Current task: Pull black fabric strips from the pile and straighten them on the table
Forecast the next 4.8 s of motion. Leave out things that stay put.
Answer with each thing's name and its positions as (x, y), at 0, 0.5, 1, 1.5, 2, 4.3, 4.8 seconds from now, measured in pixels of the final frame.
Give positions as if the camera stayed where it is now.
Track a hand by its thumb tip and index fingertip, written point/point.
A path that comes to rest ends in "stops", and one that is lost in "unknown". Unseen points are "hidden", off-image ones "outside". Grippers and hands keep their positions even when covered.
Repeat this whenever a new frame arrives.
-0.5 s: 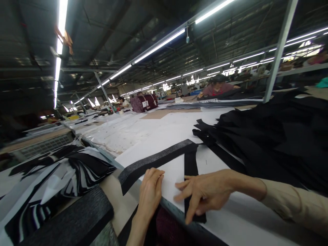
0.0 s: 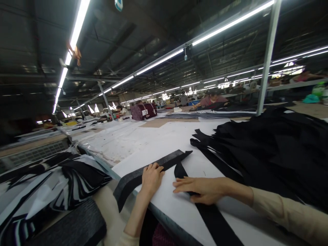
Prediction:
black fabric strip: (204, 205) (228, 179) (225, 167) stops
black fabric strip: hidden hidden hidden hidden hidden (147, 183) (139, 185)
stack of black and gray fabric strips: (150, 171) (150, 170) (154, 176) (150, 181) (135, 168) (164, 166) (161, 169)
left hand: (164, 171)/(166, 167) (165, 166)/(168, 167) (174, 165)/(177, 167) (170, 163)/(173, 164) (138, 155)/(138, 158) (147, 178)/(145, 184) (139, 176)/(139, 183)
right hand: (191, 200)/(175, 193) (202, 164)/(198, 159) (198, 156)/(194, 156) (188, 173)/(180, 169) (187, 173)/(183, 170) (199, 155)/(200, 154) (191, 172)/(184, 169)

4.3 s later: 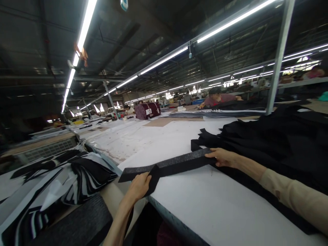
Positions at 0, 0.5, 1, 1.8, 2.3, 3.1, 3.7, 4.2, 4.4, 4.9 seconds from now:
black fabric strip: (152, 182) (144, 183) (150, 221) (167, 204) (166, 205) (166, 207) (166, 203) (177, 205) (173, 213) (172, 214)
left hand: (152, 177)/(151, 182) (145, 174)/(144, 181) (179, 199)/(181, 184) (194, 181)/(199, 180) (194, 179)/(199, 177) (192, 179)/(199, 184) (195, 176)/(201, 178) (182, 186)/(191, 187) (176, 194)/(184, 193) (172, 197)/(180, 198)
right hand: (205, 155)/(205, 154) (196, 172)/(190, 168) (187, 182)/(182, 171) (204, 173)/(201, 174) (206, 171)/(201, 174) (205, 174)/(205, 178) (209, 172)/(201, 173) (215, 181)/(194, 179) (214, 184)/(190, 181) (213, 183)/(189, 183)

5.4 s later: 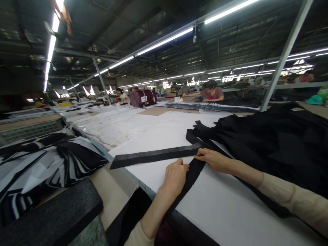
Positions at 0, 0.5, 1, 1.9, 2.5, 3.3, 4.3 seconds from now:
black fabric strip: (179, 194) (181, 195) (183, 195) (179, 192) (183, 186) (190, 176) (193, 173)
left hand: (184, 169)/(187, 172) (176, 181)/(182, 184) (176, 184)/(179, 182) (167, 189)/(172, 187) (161, 197)/(167, 193) (173, 185)/(178, 184) (166, 192)/(168, 190)
right hand: (206, 158)/(194, 160) (209, 165)/(188, 166) (206, 174)/(181, 174) (205, 176)/(180, 175) (196, 183)/(170, 187) (206, 174)/(184, 170) (201, 184)/(174, 184)

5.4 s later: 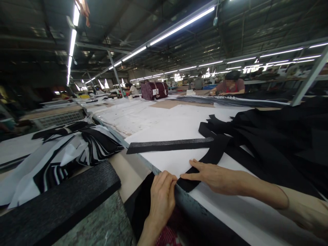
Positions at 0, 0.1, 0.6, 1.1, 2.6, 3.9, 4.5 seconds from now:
black fabric strip: (209, 159) (209, 159) (211, 177) (215, 189) (239, 156) (231, 160) (231, 160)
stack of black and gray fabric strips: (169, 145) (169, 145) (168, 145) (153, 143) (155, 142) (156, 148) (155, 148)
left hand: (173, 179)/(178, 183) (172, 182)/(178, 183) (174, 153)/(180, 150) (160, 144)/(162, 143) (179, 141)/(176, 139) (178, 137)/(180, 138) (177, 136)/(179, 138)
right hand: (210, 177)/(181, 176) (208, 177)/(179, 177) (193, 176)/(191, 176) (201, 183)/(184, 167) (225, 142)/(218, 137) (184, 137)/(185, 133) (181, 137)/(180, 133)

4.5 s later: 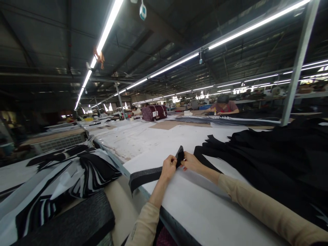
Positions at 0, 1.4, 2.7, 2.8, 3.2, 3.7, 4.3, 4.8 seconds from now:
stack of black and gray fabric strips: (154, 174) (158, 172) (161, 170) stops
black fabric strip: hidden (122, 203) (172, 207) (172, 207) (172, 207) (171, 208) (171, 208) (172, 201)
left hand: (176, 161)/(178, 162) (112, 203)/(113, 203) (201, 186)/(207, 185) (201, 187)/(207, 185) (200, 187)/(207, 185) (200, 184)/(205, 184) (197, 187)/(207, 192) (205, 180)/(211, 181)
right hand: (180, 162)/(178, 157) (187, 157)/(188, 154) (216, 180)/(210, 181) (215, 180)/(209, 182) (213, 180)/(211, 183) (213, 180)/(213, 184) (217, 183)/(215, 187) (219, 181)/(208, 178)

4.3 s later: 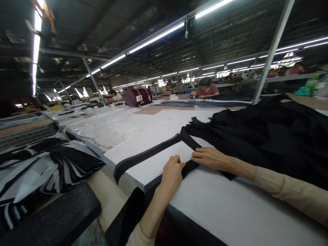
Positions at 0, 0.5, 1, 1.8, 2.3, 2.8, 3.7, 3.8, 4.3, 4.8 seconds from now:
black fabric strip: (155, 187) (156, 181) (171, 184) (163, 194) (171, 179) (170, 183) (171, 181) (171, 180) (168, 184) (174, 174)
left hand: (179, 165)/(188, 168) (186, 158)/(192, 158) (171, 170)/(178, 172) (159, 183)/(167, 182) (172, 163)/(176, 164) (164, 175)/(167, 180) (163, 175)/(169, 174) (163, 175)/(168, 175) (155, 187)/(160, 185) (153, 190)/(158, 187)
right hand: (197, 159)/(195, 163) (199, 157)/(189, 156) (203, 160)/(187, 160) (199, 167)/(176, 166) (194, 153)/(181, 152) (194, 158)/(176, 161) (198, 156)/(178, 158) (197, 158)/(176, 158) (189, 168)/(168, 168) (172, 188)/(163, 178)

